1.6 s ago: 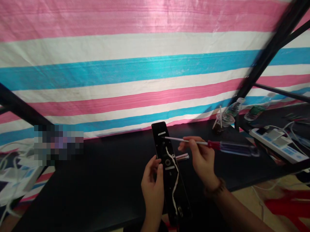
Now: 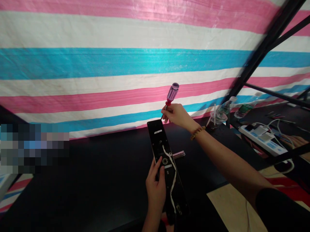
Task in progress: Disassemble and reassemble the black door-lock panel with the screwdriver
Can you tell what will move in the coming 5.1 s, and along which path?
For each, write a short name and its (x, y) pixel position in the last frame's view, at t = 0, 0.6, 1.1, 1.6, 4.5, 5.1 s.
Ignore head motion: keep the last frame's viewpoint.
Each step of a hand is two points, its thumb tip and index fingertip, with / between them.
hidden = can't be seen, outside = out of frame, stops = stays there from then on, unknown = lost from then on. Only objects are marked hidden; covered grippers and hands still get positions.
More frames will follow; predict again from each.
screwdriver with purple and red handle: (168, 102) (164, 103) (165, 104) (166, 105) (185, 139) (185, 139)
left hand: (162, 167)/(161, 158) (162, 166)/(161, 158) (162, 166)/(161, 158) (162, 166)/(160, 158) (58, 139)/(50, 138) (140, 130)/(141, 130)
right hand: (160, 111)/(162, 116) (158, 111)/(162, 115) (159, 111)/(161, 114) (160, 112)/(162, 116) (157, 137)/(158, 141) (157, 133)/(159, 139)

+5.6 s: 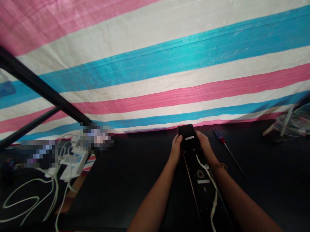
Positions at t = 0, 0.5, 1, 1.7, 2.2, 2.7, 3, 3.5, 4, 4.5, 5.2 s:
left hand: (182, 136)/(186, 132) (182, 135)/(185, 133) (181, 136)/(188, 140) (181, 138)/(185, 146) (180, 135)/(179, 132) (180, 134)/(177, 129) (180, 135)/(177, 129) (182, 138)/(181, 130) (182, 138)/(178, 130) (183, 137)/(177, 128) (182, 138)/(176, 127)
right hand: (196, 132)/(190, 135) (193, 133)/(190, 135) (195, 134)/(194, 140) (196, 135)/(196, 142) (193, 133)/(190, 134) (191, 133)/(190, 133) (191, 133)/(189, 133) (191, 133)/(189, 131) (192, 132)/(189, 132) (193, 132)/(190, 137) (194, 132)/(190, 133)

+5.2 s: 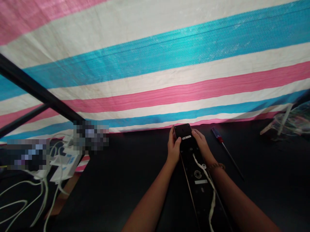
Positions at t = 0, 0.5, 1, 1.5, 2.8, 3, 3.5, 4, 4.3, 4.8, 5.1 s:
left hand: (179, 138)/(174, 126) (176, 136)/(175, 130) (178, 136)/(175, 129) (180, 139)/(175, 127) (179, 137)/(178, 131) (179, 138)/(178, 132) (179, 136)/(174, 128) (180, 137)/(175, 126) (179, 137)/(175, 127) (176, 136)/(177, 131) (177, 136)/(177, 133)

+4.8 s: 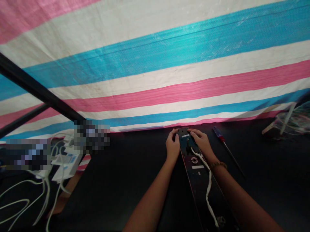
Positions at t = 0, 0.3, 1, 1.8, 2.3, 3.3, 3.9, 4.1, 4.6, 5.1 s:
black door-lock panel with white cable: (198, 170) (199, 170) (200, 175) (201, 178) (200, 178) (199, 173) (199, 173) (199, 173) (199, 174) (200, 177)

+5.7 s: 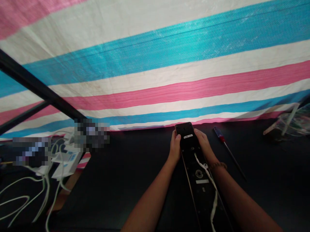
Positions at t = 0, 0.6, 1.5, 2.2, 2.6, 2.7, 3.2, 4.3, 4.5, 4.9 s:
left hand: (180, 134)/(181, 130) (180, 134)/(182, 130) (179, 134)/(179, 129) (178, 134)/(177, 129) (178, 134)/(176, 128) (179, 133)/(176, 127) (180, 135)/(176, 125) (178, 134)/(178, 129) stops
right hand: (193, 130)/(188, 133) (193, 130)/(189, 135) (193, 130)/(188, 132) (190, 132)/(188, 129) (192, 130)/(189, 127) (193, 130)/(190, 126) (195, 130)/(188, 127) (191, 133)/(189, 130) stops

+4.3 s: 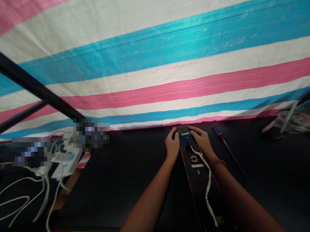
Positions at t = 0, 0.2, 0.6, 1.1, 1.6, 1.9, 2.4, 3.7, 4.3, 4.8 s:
black door-lock panel with white cable: (198, 169) (198, 169) (198, 169) (198, 169) (199, 172) (199, 175) (199, 174) (199, 173) (200, 176) (198, 170)

